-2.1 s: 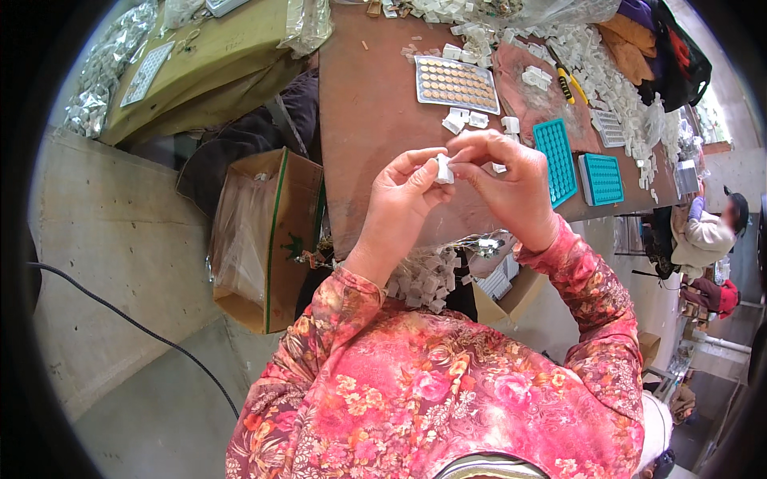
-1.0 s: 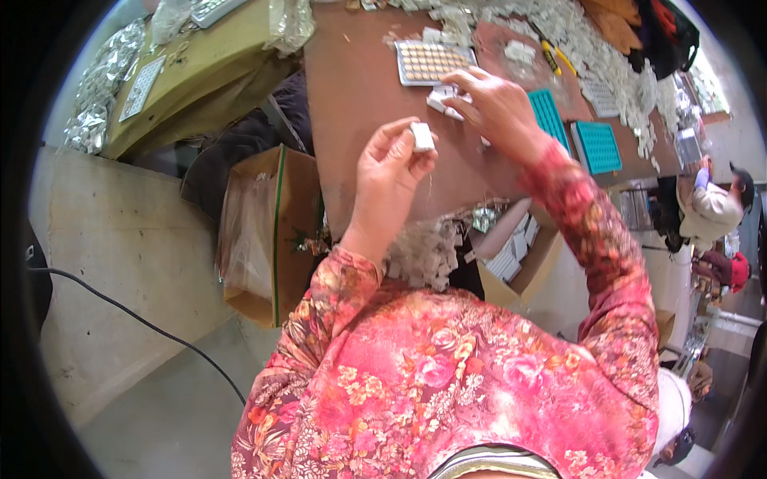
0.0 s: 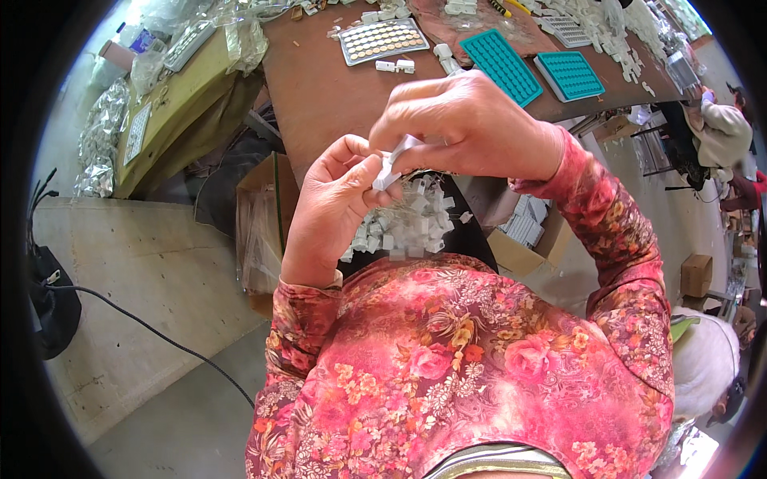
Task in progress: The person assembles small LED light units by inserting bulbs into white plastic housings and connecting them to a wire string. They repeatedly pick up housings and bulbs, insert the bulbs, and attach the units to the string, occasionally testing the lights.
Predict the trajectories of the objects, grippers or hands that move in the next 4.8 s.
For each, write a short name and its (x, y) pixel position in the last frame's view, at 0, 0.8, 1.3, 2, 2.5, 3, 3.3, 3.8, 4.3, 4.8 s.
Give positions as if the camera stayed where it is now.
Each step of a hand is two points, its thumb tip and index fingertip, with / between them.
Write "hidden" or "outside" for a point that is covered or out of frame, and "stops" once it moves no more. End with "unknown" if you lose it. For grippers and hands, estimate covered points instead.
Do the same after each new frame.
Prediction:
white plastic battery housing: (392, 163) (347, 145) (353, 150) (348, 131) (329, 106) (340, 102) (340, 104) (314, 129) (392, 142) (367, 139)
LED wire with small circuit board: hidden hidden (427, 195) (400, 122) (349, 91) (355, 98) (354, 97) (394, 97) (448, 127) (449, 179)
bunch of LED wires with green boards: (451, 164) (451, 164) (451, 164) hidden hidden hidden hidden hidden (425, 131) (397, 127)
left hand: (365, 151)/(372, 155) (326, 157)/(337, 145) (332, 160)/(340, 148) (336, 142)/(337, 132) (327, 118)/(327, 109) (342, 114)/(339, 108) (340, 114)/(341, 109) (328, 130)/(332, 114) (412, 145)/(394, 139) (396, 147)/(387, 153)
right hand: (402, 152)/(393, 142) (449, 211)/(453, 206) (431, 200)/(431, 196) (404, 122)/(399, 114) (357, 83)/(353, 84) (361, 102)/(359, 103) (361, 94)/(359, 100) (403, 100)/(398, 99) (456, 131)/(447, 127) (444, 189)/(451, 179)

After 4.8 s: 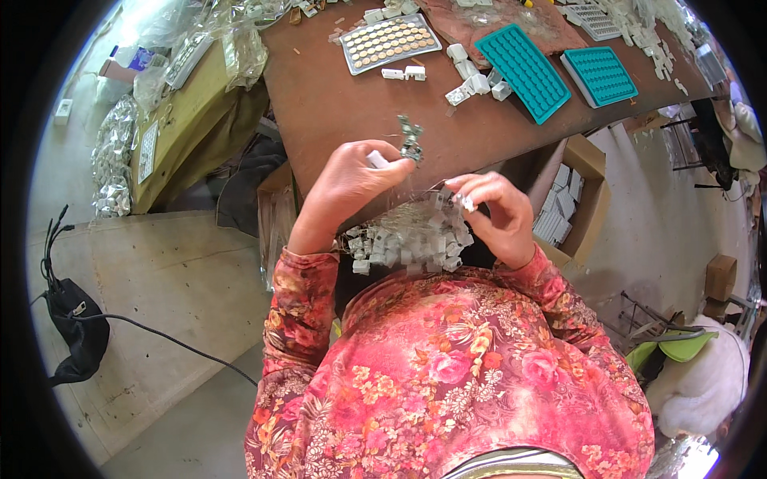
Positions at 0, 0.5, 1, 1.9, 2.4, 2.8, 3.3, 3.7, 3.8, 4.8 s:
white plastic battery housing: (378, 159) (365, 163) (358, 154) (410, 242) (401, 239) (354, 203) (356, 170) (356, 164) (350, 164) (389, 177)
LED wire with small circuit board: (466, 204) (470, 244) (493, 241) (495, 251) (497, 242) (477, 279) hidden hidden hidden hidden
bunch of LED wires with green boards: (410, 141) (397, 136) (383, 126) (449, 207) (449, 207) hidden hidden hidden hidden hidden
LED wire with small circuit board: hidden hidden hidden hidden hidden (433, 160) (397, 134) (403, 134) (395, 129) (396, 144)
left hand: (409, 167)/(399, 172) (399, 161)/(393, 164) (388, 146)/(384, 151) (416, 227)/(415, 219) (415, 226)/(418, 220) (388, 186)/(386, 188) (370, 158)/(358, 162) (380, 154)/(369, 160) (377, 152)/(367, 160) (389, 176)/(384, 169)
right hand: (461, 213)/(467, 206) (473, 250)/(475, 248) (488, 249)/(492, 243) (494, 261)/(496, 256) (499, 249)/(500, 246) (482, 285)/(482, 279) (487, 284)/(482, 262) (515, 187)/(508, 178) (476, 160)/(470, 148) (390, 142)/(401, 137)

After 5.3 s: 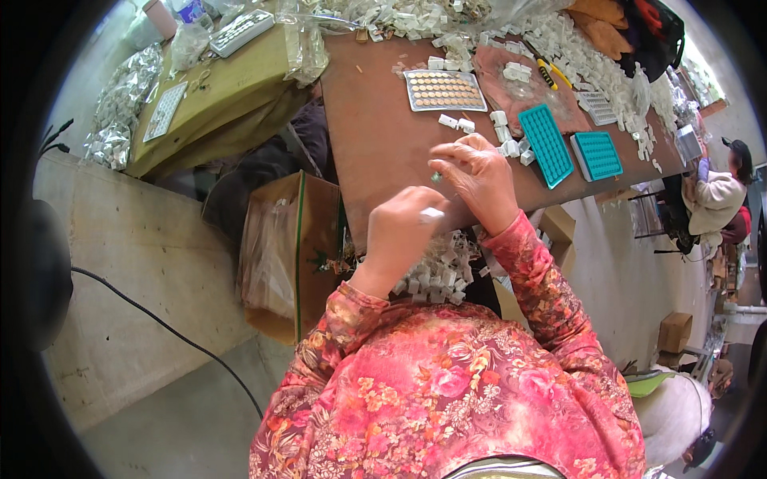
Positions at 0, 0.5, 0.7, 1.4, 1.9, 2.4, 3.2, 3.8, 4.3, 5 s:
white plastic battery housing: (431, 214) (418, 224) (430, 230) (356, 191) (379, 178) (402, 166) (396, 171) (402, 172) (400, 154) (431, 154)
LED wire with small circuit board: (436, 175) (438, 168) (436, 171) (427, 169) (418, 177) (413, 180) (404, 182) (408, 181) (406, 165) (435, 165)
left hand: (440, 207)/(437, 200) (429, 206)/(424, 202) (435, 208)/(429, 204) (369, 186)/(378, 181) (387, 182)/(395, 167) (410, 185)/(396, 176) (405, 185)/(394, 183) (391, 173)/(396, 175) (389, 155)/(396, 158) (421, 162)/(425, 159)
right hand: (436, 162)/(441, 148) (438, 178)/(439, 162) (437, 185)/(436, 164) (439, 169)/(431, 163) (435, 176)/(420, 172) (422, 186)/(417, 186) (420, 201)/(414, 201) (418, 204)/(414, 207) (471, 127)/(472, 121) (476, 91)/(476, 86)

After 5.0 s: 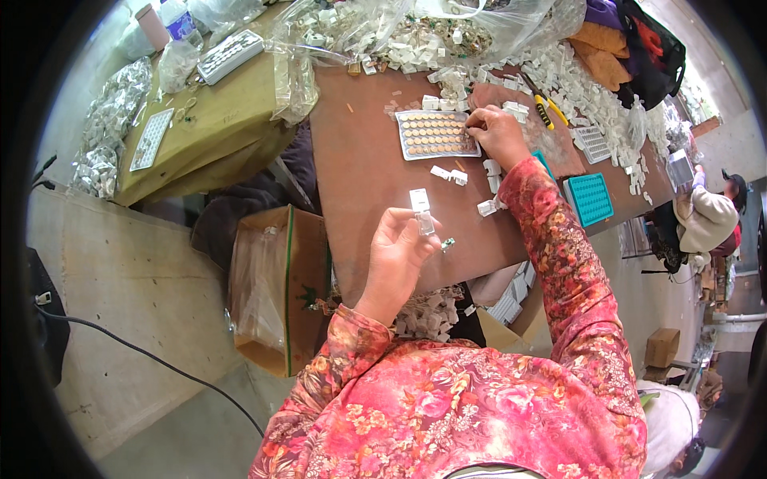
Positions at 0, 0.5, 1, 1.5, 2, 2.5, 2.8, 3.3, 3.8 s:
button cell batteries: hidden hidden hidden (471, 126) (428, 213) (429, 218) stops
right hand: (470, 130)/(470, 125) (465, 114)/(463, 109) (462, 114)/(460, 105) (474, 126)/(471, 121) (439, 219)/(441, 214) (445, 226)/(439, 218) (440, 223)/(434, 213) (479, 132)/(478, 124) (464, 175)/(464, 169)

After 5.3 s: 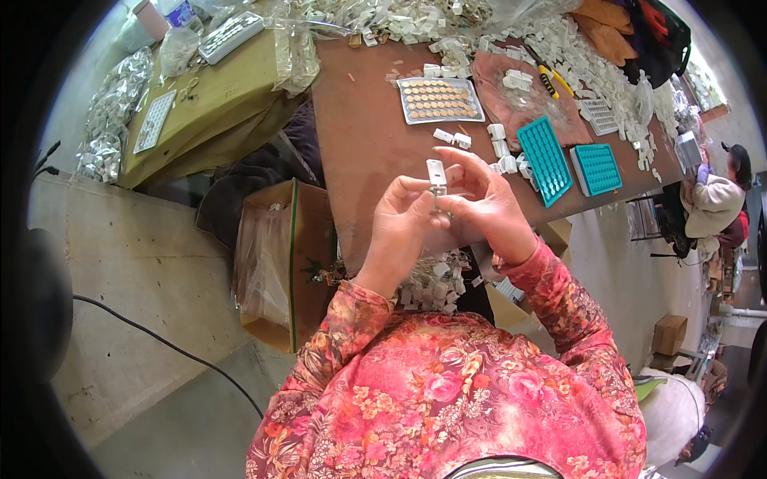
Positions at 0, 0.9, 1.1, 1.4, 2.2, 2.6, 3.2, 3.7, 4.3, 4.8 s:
white plastic battery housing: (437, 183) (416, 193) (411, 195) (421, 189) (422, 196) (430, 195) (430, 196) (434, 201) (433, 199) (423, 195)
left hand: (428, 190)/(429, 186) (403, 192)/(415, 179) (399, 192)/(410, 180) (408, 186)/(413, 177) (411, 196)/(414, 184) (415, 193)/(420, 185) (417, 193)/(424, 184) (422, 193)/(429, 185) (420, 192)/(429, 187) (410, 193)/(416, 179)
right hand: (442, 198)/(437, 153) (427, 214)/(424, 189) (420, 215)/(417, 189) (513, 112)/(513, 102) (518, 103)/(517, 105) (479, 146)/(473, 140) (450, 190)/(452, 184) (447, 195)/(448, 190) (450, 195)/(449, 190) (465, 139)/(468, 128)

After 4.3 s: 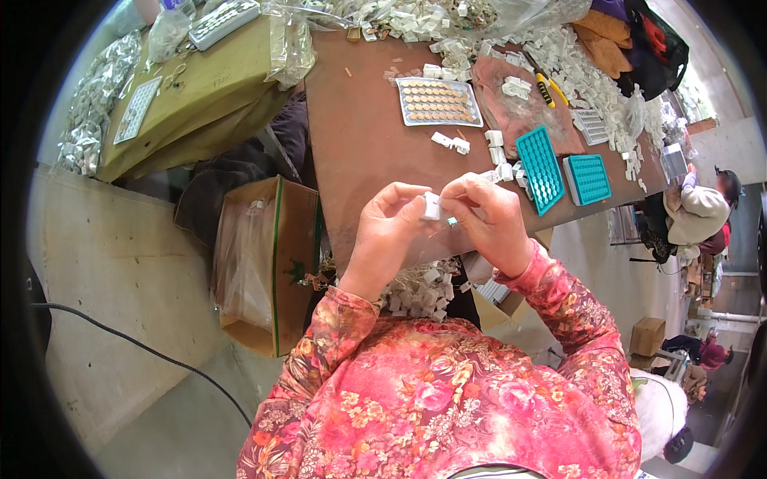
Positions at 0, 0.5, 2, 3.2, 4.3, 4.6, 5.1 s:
white plastic battery housing: (451, 143) (451, 143) (363, 206) (405, 217) (388, 208) (386, 210) (378, 205)
LED wire with small circuit board: (452, 222) (457, 221) (423, 222) (401, 232) (387, 224) stops
left hand: (419, 198)/(427, 192) (410, 199)/(416, 184) (370, 233)/(357, 210) (398, 242)/(396, 226) (389, 232)/(380, 226) (386, 229)/(377, 223) (371, 214)/(376, 209)
right hand: (449, 202)/(450, 197) (465, 144)/(468, 133) (429, 224)/(426, 212) (413, 246)/(412, 223) (405, 243)/(405, 243) (400, 252)/(403, 255) (425, 234)/(428, 214)

